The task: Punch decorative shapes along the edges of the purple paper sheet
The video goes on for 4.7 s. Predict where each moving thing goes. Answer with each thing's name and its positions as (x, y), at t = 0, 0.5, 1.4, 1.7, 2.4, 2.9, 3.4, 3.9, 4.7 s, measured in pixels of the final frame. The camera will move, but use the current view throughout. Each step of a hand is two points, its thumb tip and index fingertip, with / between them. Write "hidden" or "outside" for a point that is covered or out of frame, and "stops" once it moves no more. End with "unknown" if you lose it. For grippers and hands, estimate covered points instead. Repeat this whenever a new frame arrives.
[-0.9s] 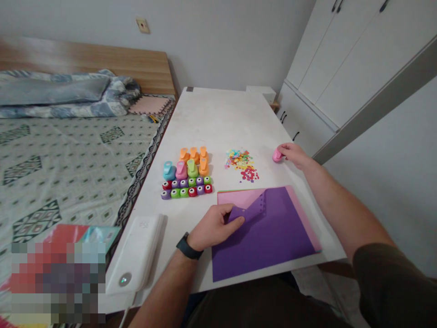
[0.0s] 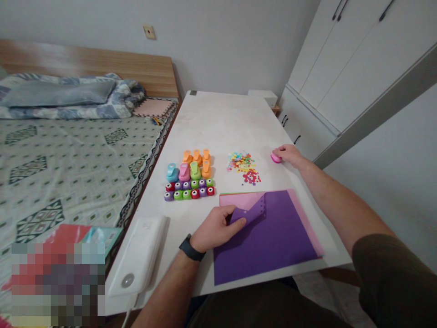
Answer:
purple paper sheet: (266, 238) (265, 239) (245, 247) (244, 247) (262, 236) (264, 233) (264, 232) (260, 233) (260, 232)
orange craft punch: (188, 157) (188, 157) (188, 157) (183, 155) (259, 174) (270, 183) (270, 189) (270, 194) (270, 194)
left hand: (247, 220)/(242, 226) (246, 220)/(242, 226) (243, 219)/(233, 227) (243, 219)/(232, 227) (236, 206)/(234, 204) (234, 202)/(232, 201) stops
right hand: (274, 152)/(278, 154) (275, 143)/(280, 143) (181, 156)/(191, 151) (178, 157)/(183, 153) (262, 175)/(260, 165) (274, 184)/(269, 175) (273, 189)/(265, 182) (272, 193)/(265, 186) (272, 193)/(265, 186)

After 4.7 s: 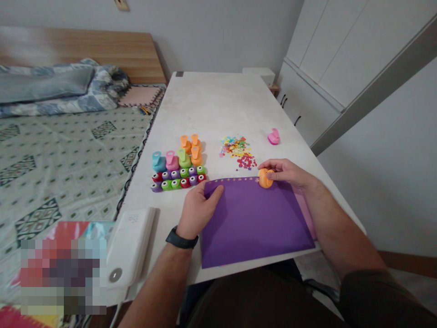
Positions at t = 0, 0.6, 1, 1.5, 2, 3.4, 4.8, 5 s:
purple paper sheet: (254, 219) (253, 219) (254, 219) (255, 220) (256, 219) (261, 233) stops
orange craft punch: (266, 178) (265, 178) (265, 179) (265, 180) (267, 164) (271, 166) (281, 145) (290, 136)
left hand: (223, 188)/(222, 189) (223, 188)/(222, 190) (223, 188)/(222, 190) (224, 189)/(224, 191) (224, 189)/(224, 190) (232, 196)/(232, 196) stops
right hand: (266, 177)/(260, 170) (266, 177)/(260, 170) (264, 177)/(259, 171) (263, 178)/(259, 173) (269, 162)/(266, 156) (271, 157)/(265, 159) (282, 145)/(282, 138) (289, 138)/(289, 131)

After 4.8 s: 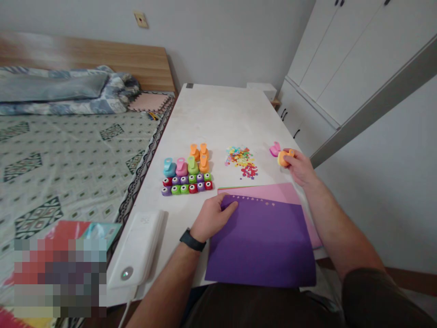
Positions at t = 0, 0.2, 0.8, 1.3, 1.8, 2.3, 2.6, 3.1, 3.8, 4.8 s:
purple paper sheet: (261, 241) (261, 240) (261, 241) (260, 242) (259, 242) (251, 243) (252, 244) (258, 227) stops
orange craft punch: (283, 159) (291, 150) (284, 150) stops
orange craft punch: (195, 151) (195, 151) (195, 151) (195, 151) (195, 151) (192, 150) (189, 146) (247, 158) (272, 179) (273, 186)
left hand: (237, 202)/(235, 203) (237, 202)/(235, 203) (237, 203)/(235, 204) (236, 202)/(234, 204) (235, 202)/(234, 204) (234, 203)/(231, 207) (234, 202)/(232, 207) (230, 197)/(230, 196) (230, 195)/(228, 196) (228, 194)/(225, 197)
right hand: (283, 158)/(283, 151) (290, 151)/(290, 145) (280, 150)/(282, 149) (281, 132)/(283, 132) (198, 146)/(205, 140) (188, 152)/(194, 149) (187, 146)/(191, 142) (251, 155)/(254, 152) (276, 177)/(275, 170) (275, 184)/(273, 177)

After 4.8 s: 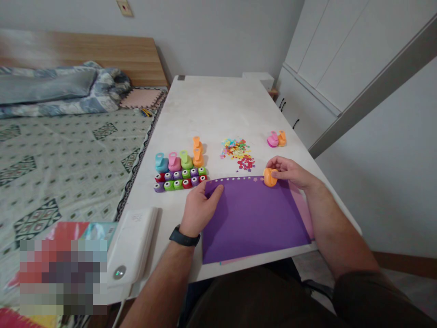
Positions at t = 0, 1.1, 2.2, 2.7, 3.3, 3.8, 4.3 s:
purple paper sheet: (254, 218) (253, 217) (257, 222) (258, 231) stops
orange craft punch: (270, 177) (269, 178) (273, 161) (273, 174) (273, 168) (264, 164) (257, 164)
left hand: (222, 187)/(220, 190) (222, 187)/(220, 189) (227, 190)/(228, 188) (232, 196)/(231, 196) stops
right hand: (271, 175)/(269, 168) (269, 175)/(277, 168) (277, 157)/(281, 156) (274, 165)/(275, 166) (276, 157)/(276, 160) (268, 154)/(270, 157) (260, 153)/(263, 157)

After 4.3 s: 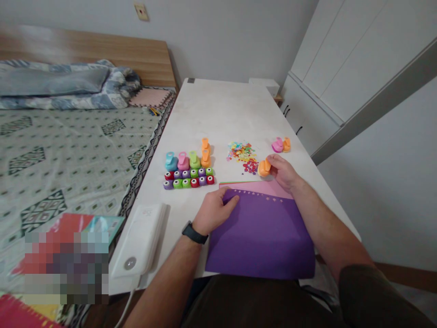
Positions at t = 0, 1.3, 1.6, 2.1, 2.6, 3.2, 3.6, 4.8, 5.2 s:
orange craft punch: (264, 168) (257, 159) (263, 164) (248, 170) (267, 152) (297, 144) (297, 147) (293, 145) (293, 146)
right hand: (267, 158)/(269, 161) (258, 147)/(260, 151) (261, 153)/(263, 155) (248, 158)/(249, 160) (271, 141)/(272, 145) (301, 137)/(303, 139) (299, 140)/(300, 141) (291, 136)/(294, 137) (292, 139)/(296, 138)

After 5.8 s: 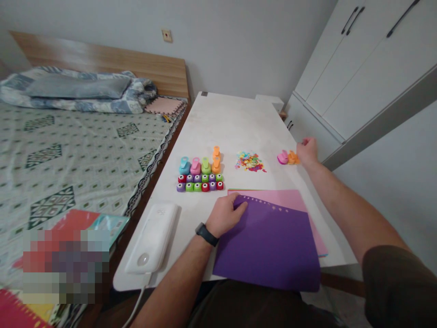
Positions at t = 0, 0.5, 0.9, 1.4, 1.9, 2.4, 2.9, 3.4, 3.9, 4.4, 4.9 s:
purple paper sheet: (268, 241) (267, 243) (264, 244) (267, 235) (268, 227) (265, 223) stops
orange craft punch: (216, 152) (216, 152) (216, 151) (258, 150) (287, 178) (287, 183) (286, 186) (287, 186) stops
left hand: (246, 203)/(243, 205) (246, 203)/(243, 205) (245, 203)/(242, 206) (244, 199)/(243, 198) (241, 195)/(238, 197) (239, 193)/(235, 195) stops

